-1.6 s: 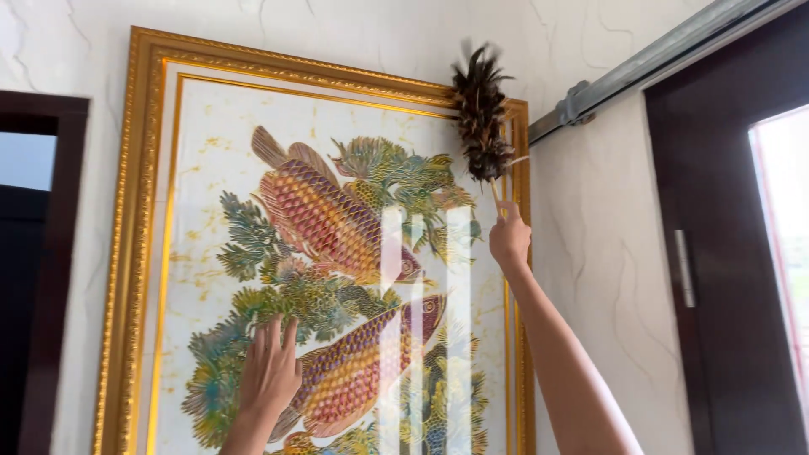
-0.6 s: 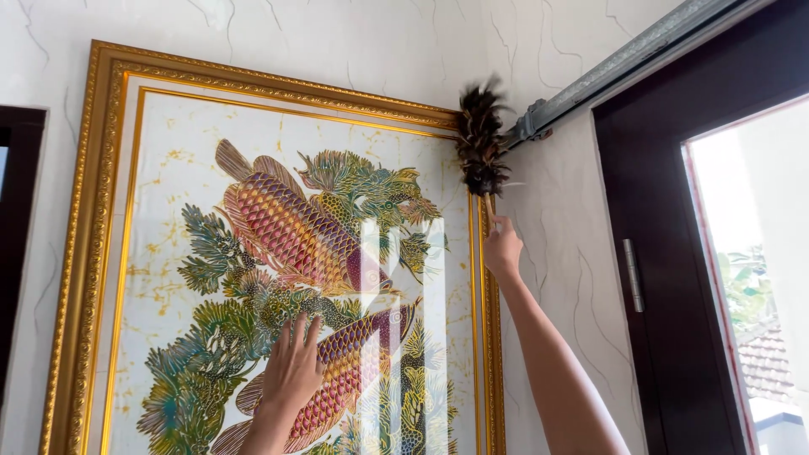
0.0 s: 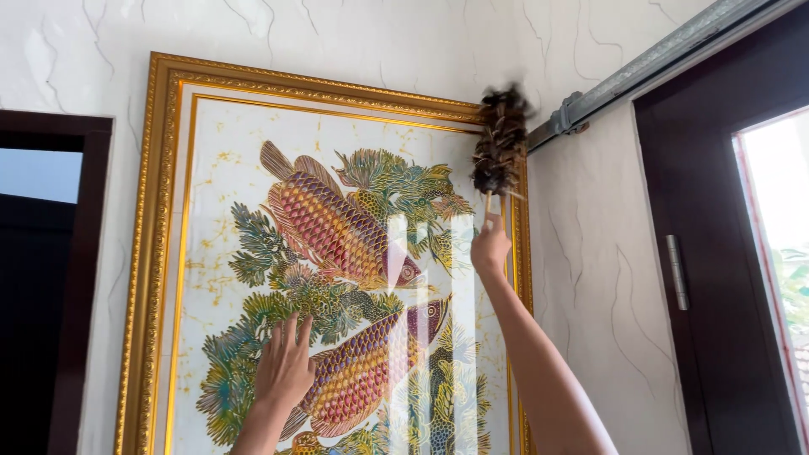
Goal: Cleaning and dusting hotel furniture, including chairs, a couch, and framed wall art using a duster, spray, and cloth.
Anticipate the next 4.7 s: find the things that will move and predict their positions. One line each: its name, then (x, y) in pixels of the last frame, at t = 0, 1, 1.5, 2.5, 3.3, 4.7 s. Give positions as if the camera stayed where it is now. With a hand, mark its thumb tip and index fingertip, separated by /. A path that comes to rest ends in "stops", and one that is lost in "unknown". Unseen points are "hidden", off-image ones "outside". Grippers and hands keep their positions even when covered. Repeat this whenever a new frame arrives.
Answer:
brown feather duster: (499, 152) (525, 201) (537, 236) (529, 176) (529, 262) hidden
left hand: (306, 359)/(304, 316) (335, 384)/(335, 340) (415, 405)/(414, 362) (375, 324)/(373, 283) (402, 330)/(398, 287) (376, 394)/(375, 348)
right hand: (485, 228)/(487, 216) (499, 280)/(506, 269) (511, 299)/(518, 289) (511, 259)/(515, 248) (492, 344)/(503, 335) unknown

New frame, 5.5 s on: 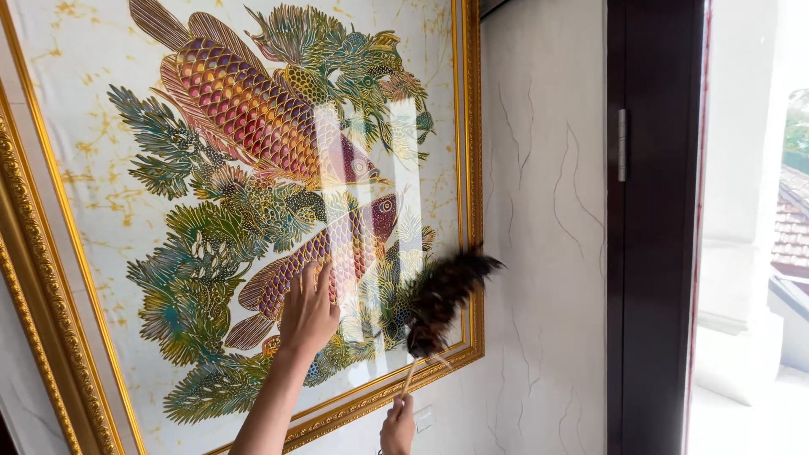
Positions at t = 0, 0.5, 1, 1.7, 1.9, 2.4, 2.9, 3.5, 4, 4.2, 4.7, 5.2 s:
brown feather duster: (440, 307) (444, 137) (399, 34) (327, 26) (108, 28) (61, 16) (287, 48) (377, 90) (436, 136) (251, 192) (373, 158) (225, 216)
left hand: (330, 304)/(323, 265) (321, 299)/(311, 258) (313, 294)/(303, 252) (265, 314)/(258, 266) (238, 334)/(231, 285) (180, 398)/(178, 345) (224, 378)/(219, 328) (296, 351)/(294, 309) (303, 356)/(299, 316) (305, 355)/(296, 317) (288, 367)/(280, 340) (212, 409)/(206, 386)
right hand: (401, 399)/(398, 400) (433, 243)/(426, 241) (427, 148)/(424, 143) (338, 153)/(332, 147) (253, 169)/(251, 167) (205, 164)/(204, 158) (320, 175)/(320, 176) (390, 210)/(385, 208) (407, 235)/(399, 235) (373, 260)/(369, 260) (394, 267)/(389, 273) (333, 296)/(333, 291)

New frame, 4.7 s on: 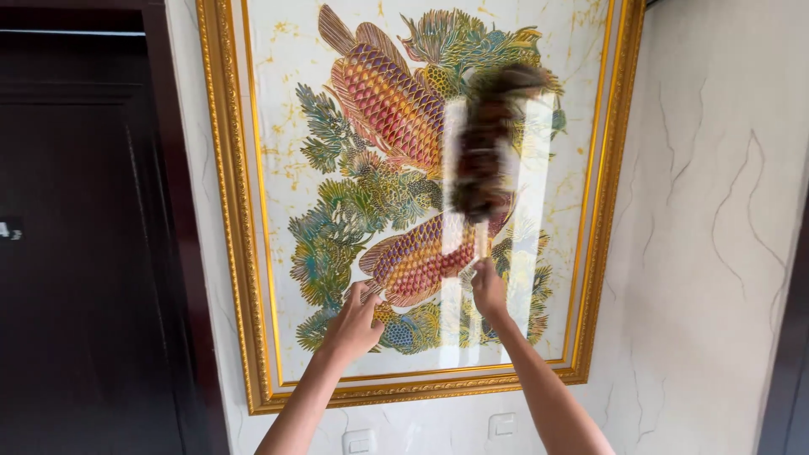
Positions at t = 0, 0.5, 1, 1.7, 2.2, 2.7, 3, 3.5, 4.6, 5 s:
brown feather duster: (485, 154) (351, 193) (348, 182) (385, 227) (516, 217) (573, 226) (530, 229) (523, 267) (355, 307) (333, 375)
left hand: (376, 326)/(374, 303) (316, 341)/(316, 322) (308, 343)/(308, 326) (383, 350)/(382, 337) (412, 357)/(409, 350) (406, 358)/(404, 358) (407, 357)/(404, 358) (400, 366)/(401, 366) (347, 396)/(348, 397) (324, 410)/(327, 411)
right hand: (488, 263)/(483, 267) (425, 277)/(427, 272) (407, 277)/(405, 275) (451, 317)/(450, 315) (499, 328)/(496, 326) (527, 324)/(522, 324) (516, 334)/(509, 336) (505, 370)/(502, 370) (418, 391)/(418, 387) (445, 386)/(432, 373)

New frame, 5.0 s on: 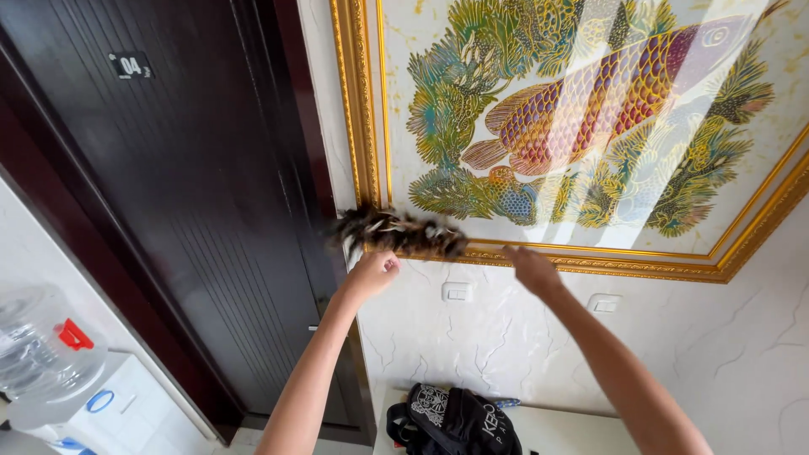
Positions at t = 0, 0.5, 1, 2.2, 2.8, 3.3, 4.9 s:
brown feather duster: (407, 235) (441, 202) (515, 124) (641, 150) (581, 282) (615, 318) (613, 144)
left hand: (395, 268)/(398, 268) (441, 267)/(441, 269) (450, 276)/(449, 276) (474, 272)/(474, 274) (499, 284)/(502, 285) (515, 325)/(517, 330) (487, 286)/(494, 288)
right hand: (520, 263)/(507, 248) (554, 241)/(542, 228) (582, 216)/(579, 209) (668, 265)/(664, 258) (625, 372)/(622, 367) (613, 408)/(613, 405) (598, 260)/(597, 259)

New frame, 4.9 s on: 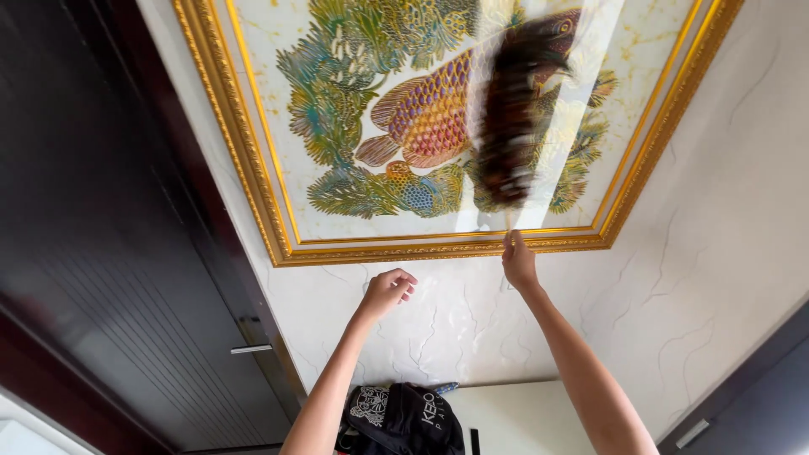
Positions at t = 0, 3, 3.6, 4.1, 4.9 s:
brown feather duster: (509, 133) (298, 184) (318, 253) (308, 256) (297, 266)
right hand: (509, 244)/(508, 243) (430, 204)/(411, 188) (422, 245)/(398, 232) (423, 256)/(399, 239) (401, 252)/(375, 240)

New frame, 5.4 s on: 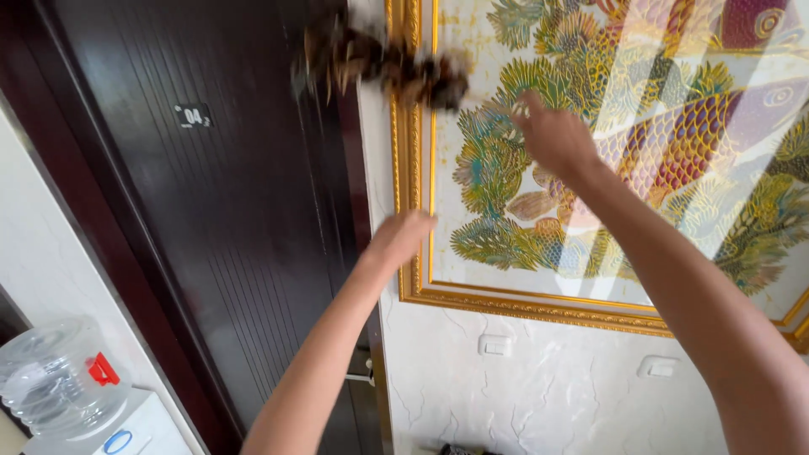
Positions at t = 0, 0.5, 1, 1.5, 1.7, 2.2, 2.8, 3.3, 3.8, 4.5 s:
brown feather duster: (398, 72) (420, 61) (441, 51) (509, 376) outside outside outside outside outside outside
left hand: (426, 223)/(428, 230) (443, 191)/(429, 191) (447, 220)/(437, 222) (451, 428)/(448, 428) outside outside outside outside outside outside
right hand: (517, 115)/(524, 98) outside (567, 122)/(564, 119) (611, 424)/(603, 414) outside outside outside outside outside unknown

